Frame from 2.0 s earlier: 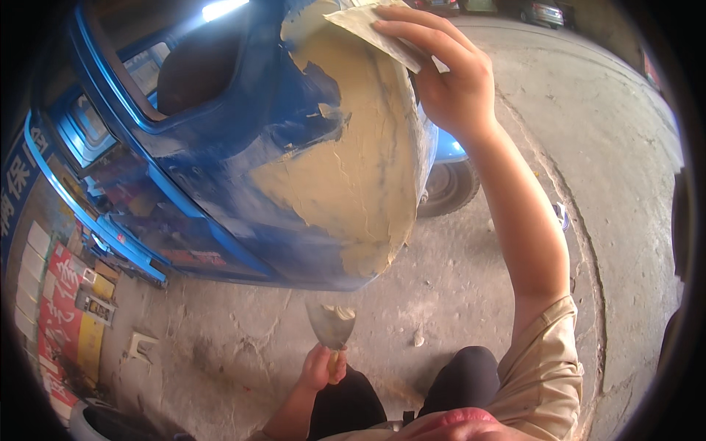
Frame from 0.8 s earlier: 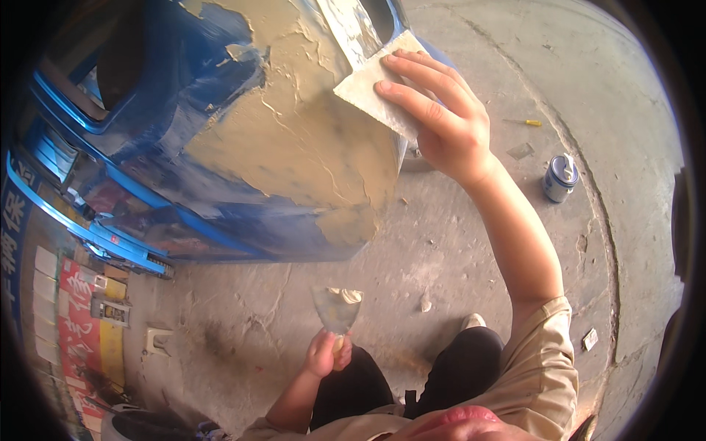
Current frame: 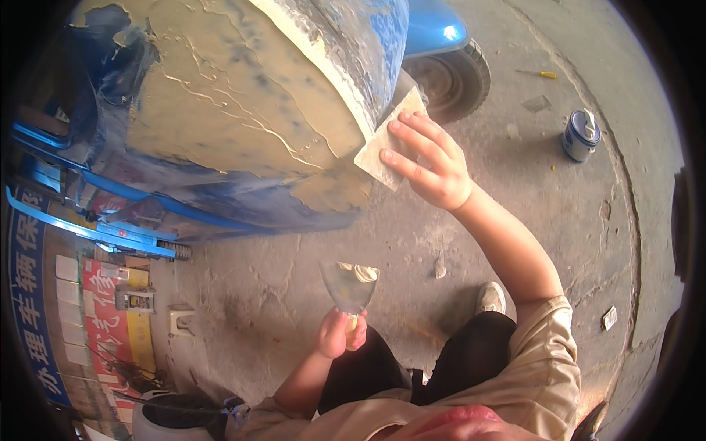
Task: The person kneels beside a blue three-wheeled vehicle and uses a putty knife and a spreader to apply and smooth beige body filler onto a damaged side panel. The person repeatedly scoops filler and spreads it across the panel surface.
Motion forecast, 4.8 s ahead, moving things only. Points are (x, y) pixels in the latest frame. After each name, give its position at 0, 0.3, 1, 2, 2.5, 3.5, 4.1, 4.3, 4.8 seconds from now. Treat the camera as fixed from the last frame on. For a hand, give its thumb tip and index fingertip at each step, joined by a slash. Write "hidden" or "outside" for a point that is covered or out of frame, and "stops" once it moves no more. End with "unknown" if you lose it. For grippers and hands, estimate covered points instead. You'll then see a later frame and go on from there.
rectangular filler spreader: (394, 140) (410, 205) hidden (397, 119) (410, 174) (413, 234) (390, 302) (395, 310) (458, 312)
putty knife with handle: (351, 288) (354, 283) (328, 278) (334, 295) (346, 294) (340, 285) (357, 279) (385, 287) (425, 311)
left hand: (339, 311)/(362, 313) (341, 306)/(365, 309) (321, 303)/(345, 300) (328, 315)/(348, 315) (338, 314)/(357, 316) (333, 311)/(360, 313) (368, 315)/(369, 296) (389, 307)/(379, 281) (395, 319)/(410, 302)
right hand: (410, 160)/(386, 149) (425, 221)/(408, 204) unknown

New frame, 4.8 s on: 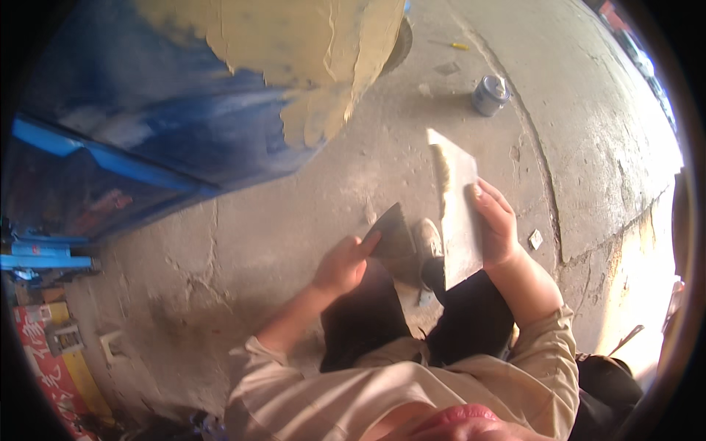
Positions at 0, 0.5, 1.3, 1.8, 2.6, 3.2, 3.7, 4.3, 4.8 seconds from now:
rectangular filler spreader: (458, 209) (487, 80) outside outside outside outside outside (405, 14) (484, 171)
putty knife with handle: (390, 240) (316, 237) (352, 331) (392, 343) (383, 294) (383, 278) (377, 270) (385, 271) (407, 238)
left hand: (359, 258)/(378, 233) (329, 264)/(331, 264) (391, 339)/(384, 334) (432, 339)/(427, 334) (430, 295)/(420, 291) (435, 285)/(417, 283) (432, 283)/(411, 277) (439, 286)/(416, 277) (438, 267)/(433, 259)
right hand: (478, 187)/(450, 179) (509, 79)/(496, 70) outside outside outside outside outside (413, 31)/(413, 15) (490, 145)/(483, 152)

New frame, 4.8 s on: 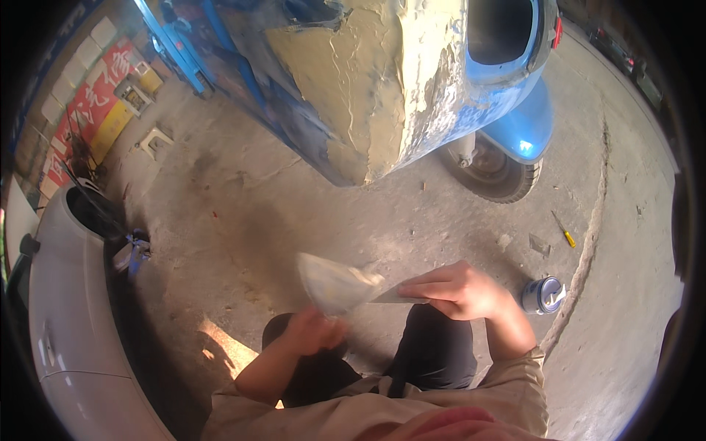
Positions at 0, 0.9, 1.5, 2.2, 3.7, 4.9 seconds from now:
rectangular filler spreader: (397, 295) (469, 55) (458, 193) (498, 140) (392, 294) (449, 119)
putty knife with handle: (334, 284) (332, 290) (353, 287) (343, 290) (365, 289) (348, 289)
left hand: (324, 318)/(333, 315) (325, 323)/(339, 319) (338, 321)/(348, 321) (332, 318)/(346, 318) (350, 313)/(349, 275) (329, 318)/(331, 291)
right hand: (430, 291)/(408, 283) (474, 94)/(434, 58) (478, 219)/(454, 202) (521, 165)/(503, 126) (403, 275)/(393, 268) (453, 136)/(436, 114)

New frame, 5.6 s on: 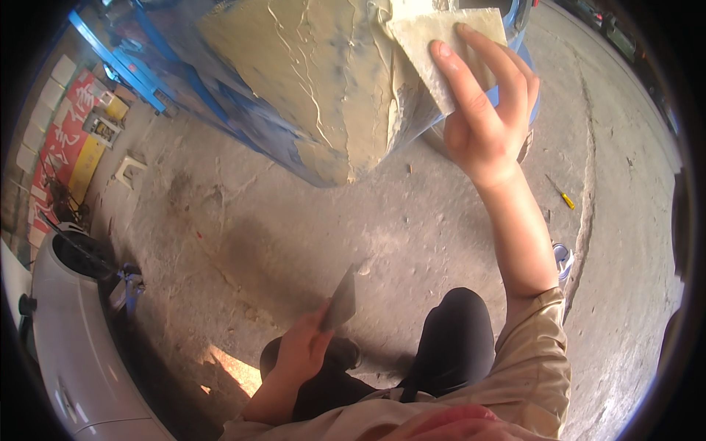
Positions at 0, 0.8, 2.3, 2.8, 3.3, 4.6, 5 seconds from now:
rectangular filler spreader: (448, 55) (420, 138) (427, 289) (441, 322) (482, 228) outside (466, 60)
putty knife with handle: (343, 300) (323, 318) (372, 281) (395, 297) (364, 273) (332, 289) (329, 297)
left hand: (327, 333)/(325, 306) (311, 342)/(309, 315) (358, 315)/(365, 328) (356, 313)/(379, 291) (347, 308)/(351, 278) (331, 317)/(331, 288) (328, 323)/(325, 295)
right hand: (464, 80)/(433, 46) (407, 150)/(395, 141) (443, 298)/(435, 286) (445, 291)/(427, 286) (517, 234)/(508, 205) (502, 34)/outside (466, 87)/(450, 57)

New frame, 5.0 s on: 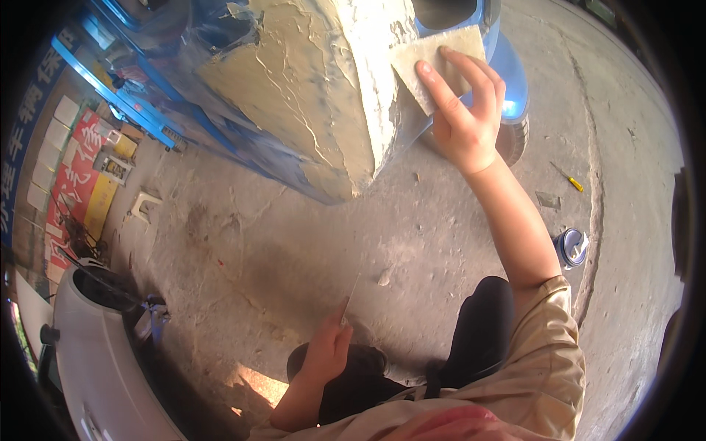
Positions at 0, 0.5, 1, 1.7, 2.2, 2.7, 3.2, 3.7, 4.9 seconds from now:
rectangular filler spreader: (437, 66) (474, 39) outside (403, 32) (407, 130) (398, 168) (435, 303) (453, 274) (484, 295)
putty knife with handle: (347, 305) (357, 292) (360, 297) (359, 294) (358, 300) (355, 305) (385, 310) (374, 305) (446, 294)
left hand: (349, 331)/(344, 304) (354, 324)/(352, 302) (364, 318)/(360, 307) (363, 326)/(357, 323) (363, 337)/(355, 330) (362, 342)/(357, 336) (367, 337)/(374, 342) (368, 324)/(380, 335) (419, 301)/(443, 280)
right hand: (443, 91)/(419, 68) (492, 70)/(471, 31) unknown

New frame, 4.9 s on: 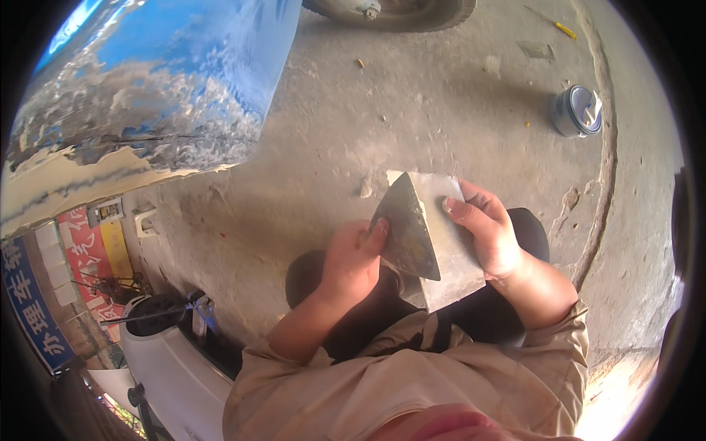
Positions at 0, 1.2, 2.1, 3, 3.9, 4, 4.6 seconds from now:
rectangular filler spreader: (447, 237) (357, 205) (428, 161) (410, 242) (441, 273) (442, 271) (426, 57)
putty knife with handle: (405, 228) (324, 238) (357, 233) (323, 214) (396, 244) (396, 242) (325, 217)
left hand: (376, 242)/(388, 218) (341, 274)/(339, 295) (336, 268)/(355, 279) (349, 269)/(357, 257) (364, 260)/(377, 237) (361, 258)/(378, 234) (333, 259)/(317, 230)
right hand: (450, 201)/(427, 191) (370, 179)/(357, 168) (458, 169)/(454, 129) (414, 210)/(406, 211) (448, 227)/(427, 221) (457, 233)/(431, 225) (457, 60)/(442, 25)

